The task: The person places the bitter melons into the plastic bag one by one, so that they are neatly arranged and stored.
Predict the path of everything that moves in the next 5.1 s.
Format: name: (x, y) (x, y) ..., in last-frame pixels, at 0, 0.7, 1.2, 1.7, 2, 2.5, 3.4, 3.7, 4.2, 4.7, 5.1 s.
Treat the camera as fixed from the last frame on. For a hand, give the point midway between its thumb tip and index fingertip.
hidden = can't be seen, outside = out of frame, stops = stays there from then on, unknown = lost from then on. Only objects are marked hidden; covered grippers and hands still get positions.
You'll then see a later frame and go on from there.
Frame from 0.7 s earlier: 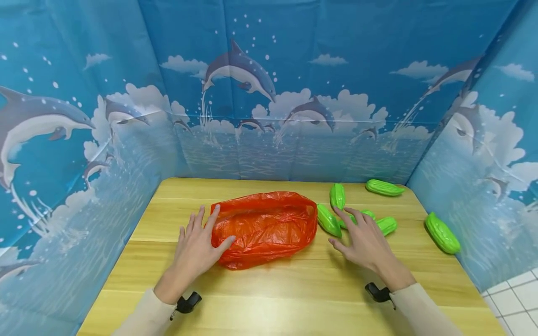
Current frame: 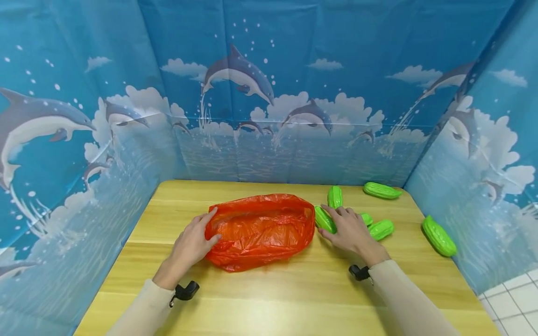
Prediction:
green bitter melon: (325, 221) (326, 221) (335, 216) (334, 209) (325, 207) (300, 207) (266, 221) (255, 224) (244, 229) (231, 236) (236, 236)
right hand: (328, 217) (331, 216) (342, 212) (341, 204) (330, 202) (305, 201) (270, 211) (258, 214) (247, 220) (245, 225) (253, 221)

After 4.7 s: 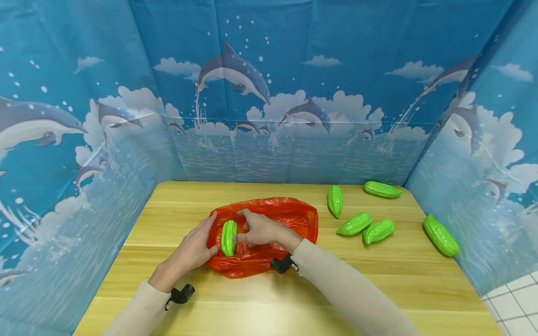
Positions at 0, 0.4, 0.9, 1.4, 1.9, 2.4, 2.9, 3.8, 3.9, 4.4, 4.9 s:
right hand: (243, 227) (250, 222) (270, 209) (295, 194) (319, 186) (335, 188) (339, 191) stops

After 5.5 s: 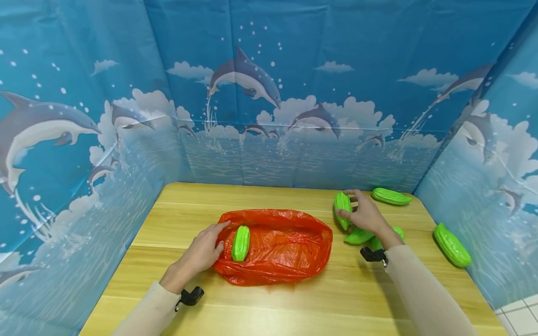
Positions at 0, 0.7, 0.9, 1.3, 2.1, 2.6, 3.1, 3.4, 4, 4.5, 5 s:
green bitter melon: (343, 210) (343, 211) (342, 211) (342, 211) (343, 211) (342, 212) (339, 213) (335, 217) (316, 226) (300, 229) (284, 231)
right hand: (348, 200) (347, 201) (347, 202) (347, 200) (347, 201) (345, 201) (342, 202) (336, 206) (318, 215) (302, 218) (288, 220)

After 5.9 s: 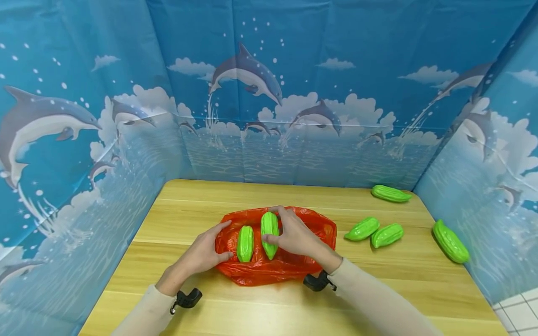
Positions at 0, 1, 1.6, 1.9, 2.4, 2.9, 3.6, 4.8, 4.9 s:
green bitter melon: (270, 234) (265, 243) stops
green bitter melon: (387, 235) (387, 235) (387, 235) (387, 235) (387, 235) (387, 235) hidden (397, 229) (394, 227)
right hand: (274, 223) (274, 234) (296, 224) (314, 217) (347, 215) (364, 217) (369, 220) (357, 228) (357, 228)

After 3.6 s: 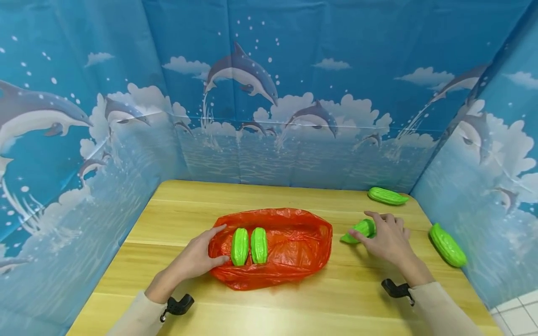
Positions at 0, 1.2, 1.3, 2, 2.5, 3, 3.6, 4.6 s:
green bitter melon: (360, 231) (352, 234) (352, 235) (350, 235) (351, 235) (348, 234) (348, 232) (339, 228)
green bitter melon: hidden (385, 233) (370, 236) stops
right hand: (365, 222) (353, 230) (353, 230) (352, 229) (354, 227) (352, 225) (352, 225) (344, 220)

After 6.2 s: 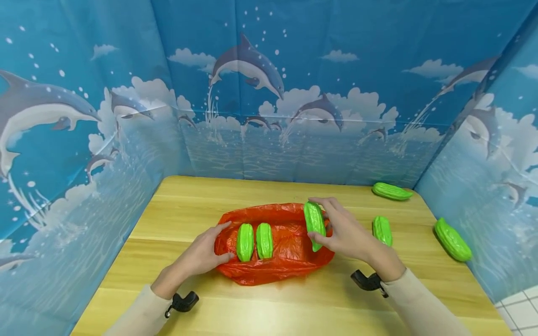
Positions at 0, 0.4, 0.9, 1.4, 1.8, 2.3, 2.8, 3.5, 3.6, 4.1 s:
green bitter melon: (315, 225) (307, 226) (297, 231) (292, 231) (288, 233) (289, 239) stops
right hand: (317, 217) (309, 218) (299, 222) (294, 223) (289, 225) (291, 226) (303, 225) (326, 216) (330, 215) (350, 211)

